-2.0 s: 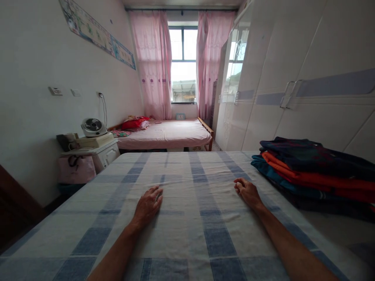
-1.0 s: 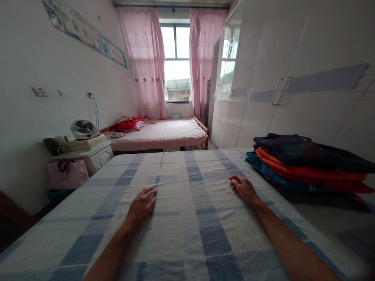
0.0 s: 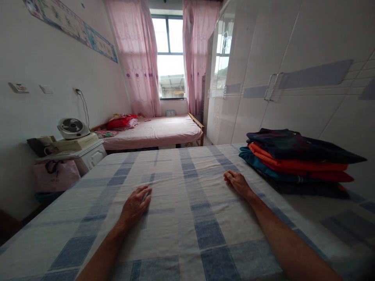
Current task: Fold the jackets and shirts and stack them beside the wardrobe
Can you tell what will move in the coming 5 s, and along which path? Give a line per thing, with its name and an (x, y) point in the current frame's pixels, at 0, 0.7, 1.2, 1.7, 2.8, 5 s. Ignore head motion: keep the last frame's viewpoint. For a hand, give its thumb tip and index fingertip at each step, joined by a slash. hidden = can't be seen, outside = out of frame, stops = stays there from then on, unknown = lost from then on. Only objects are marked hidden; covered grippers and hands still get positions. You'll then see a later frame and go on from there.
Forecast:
dark navy plaid shirt: (298, 145) (298, 145) (298, 145) hidden (196, 188) (118, 178)
right hand: (224, 174)/(225, 178) (231, 168)/(229, 177) (300, 140)/(308, 137) unknown

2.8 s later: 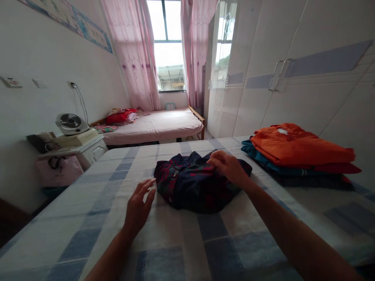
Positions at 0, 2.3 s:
dark navy plaid shirt: (198, 182) (119, 173)
right hand: (211, 161)/(211, 161) (274, 140)/(271, 136)

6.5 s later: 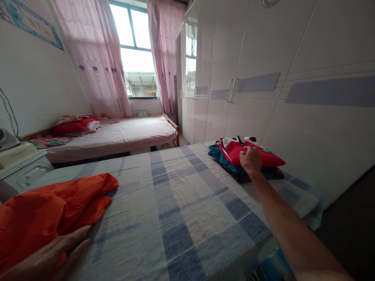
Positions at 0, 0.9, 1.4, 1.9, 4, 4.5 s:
red jacket with white and black stripes: (255, 154) (224, 138) (160, 210) (171, 207) hidden outside
right hand: (242, 153)/(243, 149) (217, 132)/(219, 133) (192, 167)/(192, 167) (217, 170)/(216, 170) (213, 173)/(212, 173) (214, 173)/(213, 173)

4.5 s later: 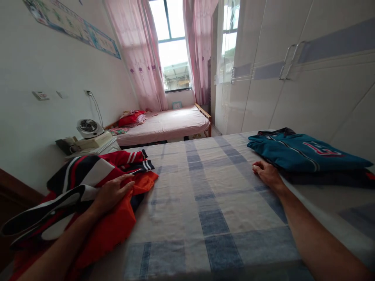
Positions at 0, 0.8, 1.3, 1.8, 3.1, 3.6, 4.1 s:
red jacket with white and black stripes: (82, 183) (139, 159) stops
teal varsity jacket: (302, 153) (298, 150) (282, 144) (187, 185) (189, 161) (184, 169) (179, 181)
left hand: (134, 180)/(134, 176) (179, 191)/(180, 188) (177, 190)/(180, 187) (151, 181)/(154, 174) (167, 134)/(164, 133) unknown
right hand: (254, 166)/(252, 167) (298, 156)/(303, 157) (284, 137)/(287, 137) (214, 156)/(213, 158) (261, 167)/(258, 166) stops

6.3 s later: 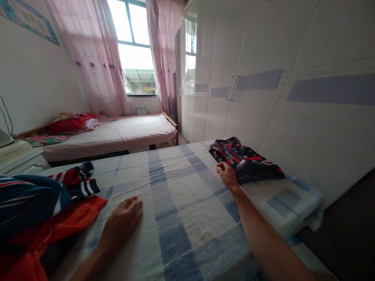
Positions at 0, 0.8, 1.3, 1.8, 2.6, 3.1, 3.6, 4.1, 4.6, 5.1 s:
black jacket with red and gray print: (246, 162) (238, 157) (176, 186) (183, 196) (182, 199) (106, 132) (100, 173) (94, 214) (71, 195) (83, 200)
left hand: (141, 209)/(143, 203) (141, 209)/(143, 202) (114, 202)/(119, 188) (147, 213)/(139, 196) (145, 209)/(147, 198) (18, 102)/(26, 97) unknown
right hand: (221, 168)/(219, 166) (248, 150)/(248, 150) (162, 196)/(161, 197) (250, 170)/(249, 168) (243, 173)/(241, 171) (239, 172)/(236, 171) (235, 172)/(234, 173) stops

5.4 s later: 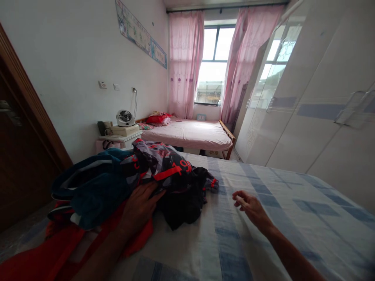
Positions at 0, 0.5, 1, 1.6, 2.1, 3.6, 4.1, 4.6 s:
black jacket with red and gray print: (170, 181) (170, 181) (170, 181) (170, 181) (170, 181) (236, 224) (238, 228) (245, 209)
left hand: (154, 198)/(165, 190) (155, 197)/(164, 193) (155, 196)/(164, 193) (154, 198)/(163, 193) (154, 199)/(164, 192) (169, 217)/(168, 206) (196, 206)/(194, 184) (189, 162)/(184, 166)
right hand: (236, 197)/(233, 199) (221, 205)/(218, 208) (221, 205)/(218, 208) (221, 205)/(218, 208) (206, 214)/(203, 210) (345, 229)/(347, 230) (259, 196)/(250, 186) (320, 187)/(317, 181)

